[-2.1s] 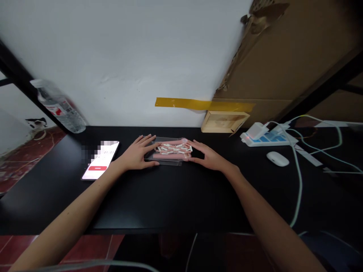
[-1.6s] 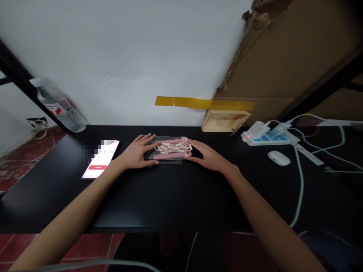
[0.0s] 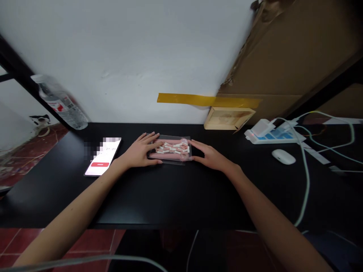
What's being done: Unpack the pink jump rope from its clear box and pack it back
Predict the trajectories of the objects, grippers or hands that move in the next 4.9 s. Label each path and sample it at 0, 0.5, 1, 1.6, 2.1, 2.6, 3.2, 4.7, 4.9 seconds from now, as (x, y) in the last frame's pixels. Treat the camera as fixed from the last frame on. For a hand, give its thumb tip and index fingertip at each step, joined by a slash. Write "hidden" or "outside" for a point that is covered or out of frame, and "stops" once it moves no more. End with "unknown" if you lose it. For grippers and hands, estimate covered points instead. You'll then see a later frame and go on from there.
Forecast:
right hand: (189, 158)/(186, 139) (186, 159)/(183, 140) (187, 159)/(183, 141) (185, 162)/(182, 144) (195, 147)/(188, 144) (186, 154)/(189, 133) (187, 148)/(189, 136) (186, 151)/(182, 140) (188, 149)/(187, 140)

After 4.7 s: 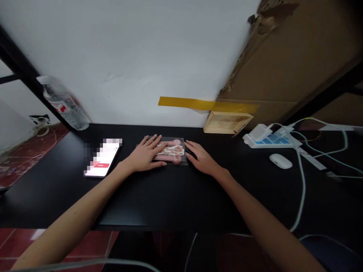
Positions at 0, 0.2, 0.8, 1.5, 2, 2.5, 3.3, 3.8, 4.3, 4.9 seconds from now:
pink beaded jump rope: (168, 151) (170, 147) (170, 147) (171, 147) (170, 148) (177, 147) stops
clear plastic box: (168, 151) (169, 147) (168, 147) (169, 147) (169, 148) (177, 150) stops
left hand: (165, 164)/(169, 143) (167, 159)/(170, 140) (166, 157)/(169, 140) (166, 155)/(169, 141) (157, 147)/(158, 142) (170, 156)/(170, 151) (161, 153)/(162, 142) stops

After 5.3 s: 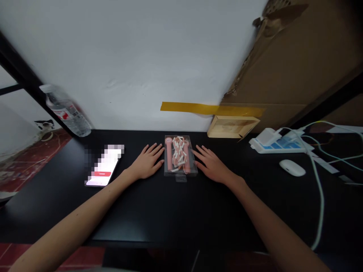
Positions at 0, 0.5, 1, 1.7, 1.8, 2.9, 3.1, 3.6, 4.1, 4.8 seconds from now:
clear plastic box: (180, 156) (180, 156) (180, 156) (180, 156) (180, 156) (180, 156) (180, 156) (180, 156) (177, 156) (172, 157)
right hand: (194, 161)/(190, 150) (193, 161)/(191, 150) (193, 159)/(191, 148) (193, 160)/(191, 148) (193, 161)/(191, 148) (194, 162)/(192, 149) (193, 162)/(191, 148) (195, 158)/(192, 142) (197, 156)/(192, 143) (190, 167)/(189, 146)

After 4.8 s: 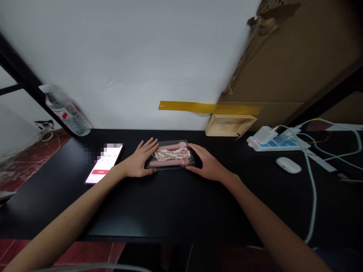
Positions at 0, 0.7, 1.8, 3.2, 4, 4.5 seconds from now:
right hand: (188, 165)/(187, 144) (191, 164)/(189, 150) (194, 159)/(190, 146) (191, 162)/(186, 151) (190, 157)/(185, 155) (190, 156)/(188, 156)

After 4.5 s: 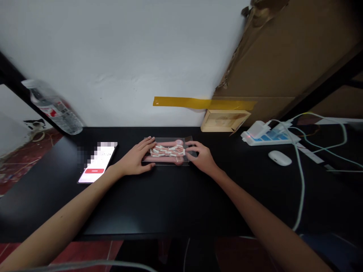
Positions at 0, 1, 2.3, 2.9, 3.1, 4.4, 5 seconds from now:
pink beaded jump rope: (167, 151) (184, 149) (186, 146) (195, 146) (195, 150) (182, 156) (176, 156)
clear plastic box: (167, 152) (162, 151) (165, 144) (152, 136) (158, 133) (170, 132) (170, 132)
left hand: (154, 164)/(158, 144) (149, 163)/(154, 142) (158, 155)/(163, 142) (146, 143)/(150, 132) (152, 139)/(153, 131) (172, 159)/(177, 146) (167, 163)/(171, 150)
right hand: (186, 152)/(183, 152) (195, 166)/(193, 136) (187, 158)/(182, 142) (198, 155)/(191, 139) (194, 159)/(188, 143) (179, 167)/(172, 148) (178, 165)/(176, 144)

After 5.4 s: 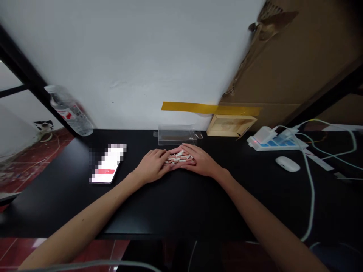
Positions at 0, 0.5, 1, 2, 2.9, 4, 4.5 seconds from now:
left hand: (171, 164)/(172, 154) (167, 160)/(174, 150) (172, 165)/(173, 147) (164, 165)/(165, 145) (167, 165)/(168, 147) (168, 168)/(168, 148) (170, 169)/(168, 153)
right hand: (181, 166)/(179, 146) (189, 156)/(189, 152) (184, 162)/(180, 144) (189, 162)/(183, 145) (187, 158)/(183, 144) (186, 160)/(184, 144) (183, 161)/(183, 147)

